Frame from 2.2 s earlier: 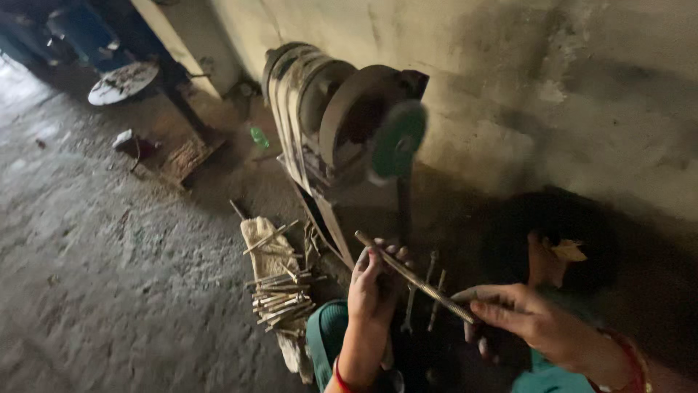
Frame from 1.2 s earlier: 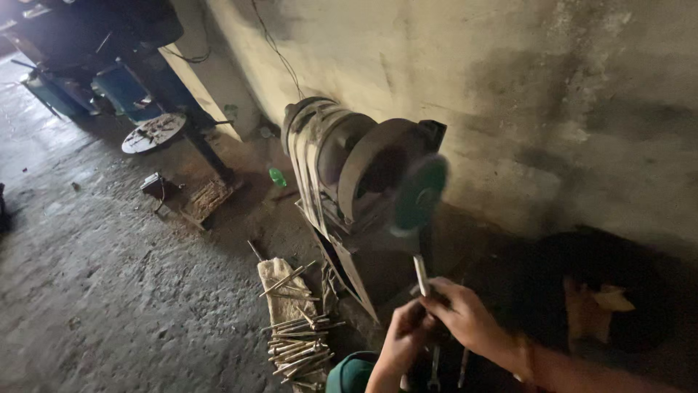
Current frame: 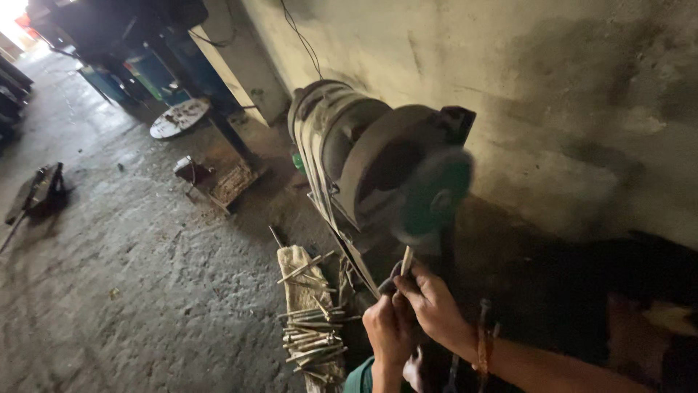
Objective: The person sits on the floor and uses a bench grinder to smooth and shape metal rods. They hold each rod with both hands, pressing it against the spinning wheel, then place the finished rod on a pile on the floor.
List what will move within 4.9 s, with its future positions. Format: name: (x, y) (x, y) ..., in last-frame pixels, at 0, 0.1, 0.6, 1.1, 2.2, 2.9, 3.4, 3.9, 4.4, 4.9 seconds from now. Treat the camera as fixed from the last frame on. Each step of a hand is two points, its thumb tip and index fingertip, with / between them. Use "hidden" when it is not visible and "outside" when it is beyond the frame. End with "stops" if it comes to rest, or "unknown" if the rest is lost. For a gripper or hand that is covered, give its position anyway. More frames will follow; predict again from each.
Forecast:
metal rod: (400, 286) (403, 285) (408, 284) (408, 282) (412, 281) (410, 317) (422, 280) stops
left hand: (400, 293)/(400, 305) (400, 295)/(402, 302) (403, 296)/(402, 293) (405, 296)/(402, 301) (407, 293)/(405, 305) (423, 320)/(434, 317) (424, 293)/(437, 306) (420, 290)/(421, 311) (426, 290)/(430, 302) (423, 291)/(426, 308)
right hand: (396, 278)/(393, 281) (398, 279)/(396, 280) (402, 278)/(400, 278) (404, 278)/(400, 279) (406, 275)/(403, 277) (406, 327)/(400, 309) (410, 284)/(410, 280) (412, 284)/(414, 283) (423, 277)/(423, 275) (421, 279)/(420, 275)

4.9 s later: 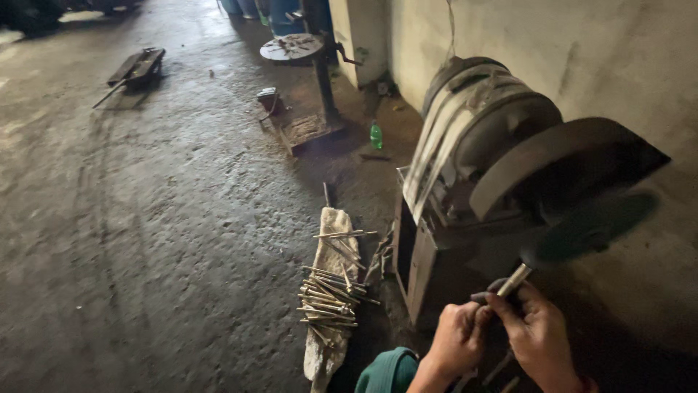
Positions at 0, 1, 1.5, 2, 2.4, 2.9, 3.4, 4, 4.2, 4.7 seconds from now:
metal rod: (495, 299) (489, 312) (480, 332) (492, 305) (497, 301) (498, 305) (519, 322) (564, 307) stops
left hand: (489, 310)/(482, 326) (484, 314)/(486, 326) (470, 341)/(486, 345) (473, 312)/(488, 324) (482, 304)/(494, 328) (483, 311)/(500, 332) (528, 326)/(548, 329) (577, 309)/(596, 324) (576, 310)/(599, 319) (571, 307)/(589, 301)
right hand: (492, 297)/(490, 294) (487, 311)/(481, 296) (470, 335)/(482, 312) (481, 302)/(494, 303) (485, 300)/(498, 303) (484, 302)/(499, 310) (559, 387)/(572, 342) (606, 373)/(629, 349) (598, 368)/(627, 343) (592, 351)/(596, 345)

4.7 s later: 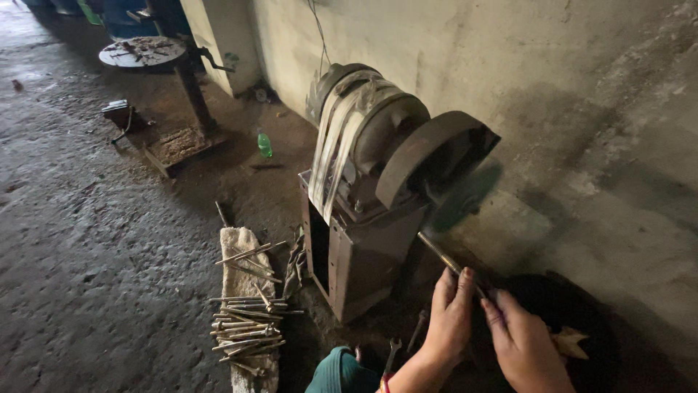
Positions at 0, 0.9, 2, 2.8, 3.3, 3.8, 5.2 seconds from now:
left hand: (467, 272)/(477, 263) (456, 262)/(467, 253) (457, 266)/(468, 262) (466, 273)/(473, 262) (468, 269)/(474, 257) (465, 266)/(471, 255) (463, 263)/(466, 268)
right hand: (487, 302)/(488, 297) (482, 299)/(493, 287) (481, 313)/(495, 295) (483, 310)/(502, 317) (503, 298)/(499, 315) (482, 287)/(489, 322) (498, 299)/(493, 305)

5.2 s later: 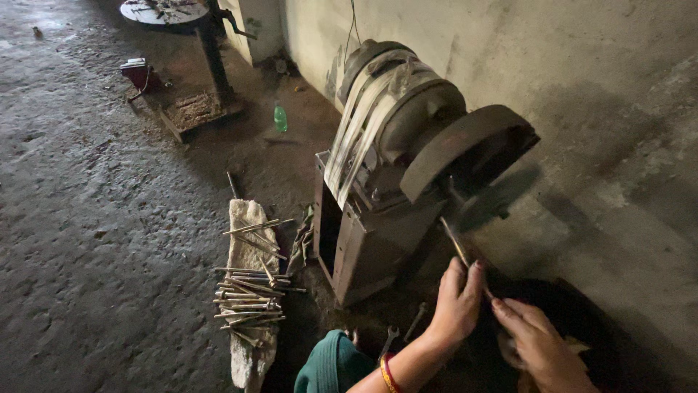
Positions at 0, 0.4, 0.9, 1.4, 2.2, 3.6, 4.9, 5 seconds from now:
metal rod: (471, 271) (476, 272) (474, 275) (474, 273) (471, 263) (487, 271) (506, 347) (504, 348)
left hand: (478, 263)/(479, 268) (483, 269)/(485, 272) (476, 267)/(483, 264) (474, 268)/(485, 261) (474, 259)/(484, 255) (493, 269)/(500, 260) (486, 364)/(496, 344) (485, 359)/(496, 341)
right hand: (508, 303)/(502, 309) (500, 305)/(492, 308) (485, 317)/(490, 332) (496, 324)/(514, 320) (489, 302)/(502, 308) (515, 310)/(519, 342) (544, 383)/(555, 347) (535, 380)/(545, 341)

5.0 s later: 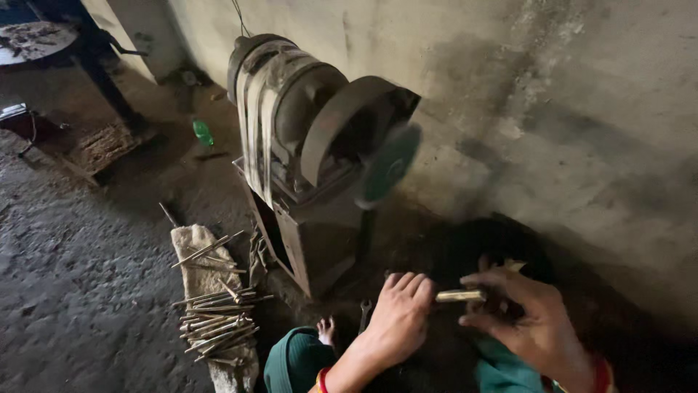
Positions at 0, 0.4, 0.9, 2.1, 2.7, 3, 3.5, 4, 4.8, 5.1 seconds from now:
metal rod: (438, 297) (436, 274) (392, 259) (405, 243) (403, 236) (401, 233) (405, 236) (414, 239) (412, 238) (408, 232)
left hand: (426, 312)/(430, 293) (372, 286)/(368, 268) (349, 241)/(352, 234) (412, 250)/(418, 235) (412, 239)/(417, 232) (409, 236)/(415, 230) (413, 239)/(416, 235) (423, 248)/(428, 230) (415, 241)/(423, 227) (413, 232)/(421, 221)
right hand: (467, 317)/(469, 279) (502, 264)/(495, 260) (423, 284)/(421, 269) (435, 276)/(441, 256) (427, 264)/(436, 263) (417, 265)/(428, 260) (431, 269)/(446, 263) (441, 278)/(460, 282) (442, 275)/(453, 257) (436, 268)/(453, 261)

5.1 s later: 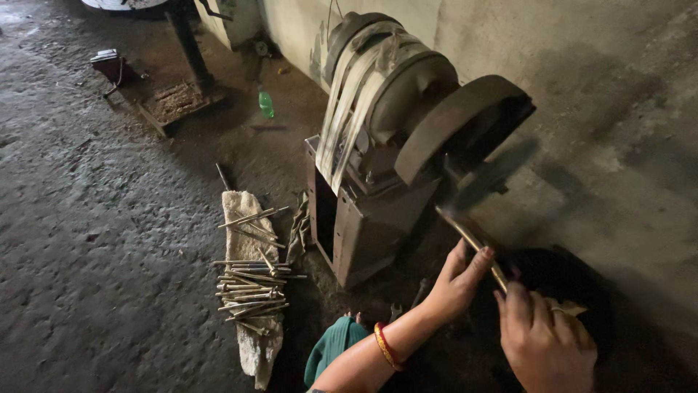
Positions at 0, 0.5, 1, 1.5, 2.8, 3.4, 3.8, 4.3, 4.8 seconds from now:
metal rod: (480, 249) (488, 257) (486, 256) (479, 249) (498, 271) (489, 261) (483, 258) (496, 267) (474, 244)
left hand: (488, 250)/(497, 240) (500, 264)/(504, 254) (499, 260)/(501, 250) (487, 253)/(494, 232) (504, 270)/(506, 265) (495, 257)/(498, 253) (492, 259)/(493, 247) (508, 284)/(503, 277) (481, 251)/(488, 237)
right hand: (505, 294)/(525, 291) (510, 310)/(532, 293) (509, 302)/(529, 296) (501, 295)/(513, 293) (518, 320)/(538, 299) (506, 294)/(520, 290) (516, 295)/(511, 302) (539, 315)/(525, 304) (502, 281)/(510, 267)

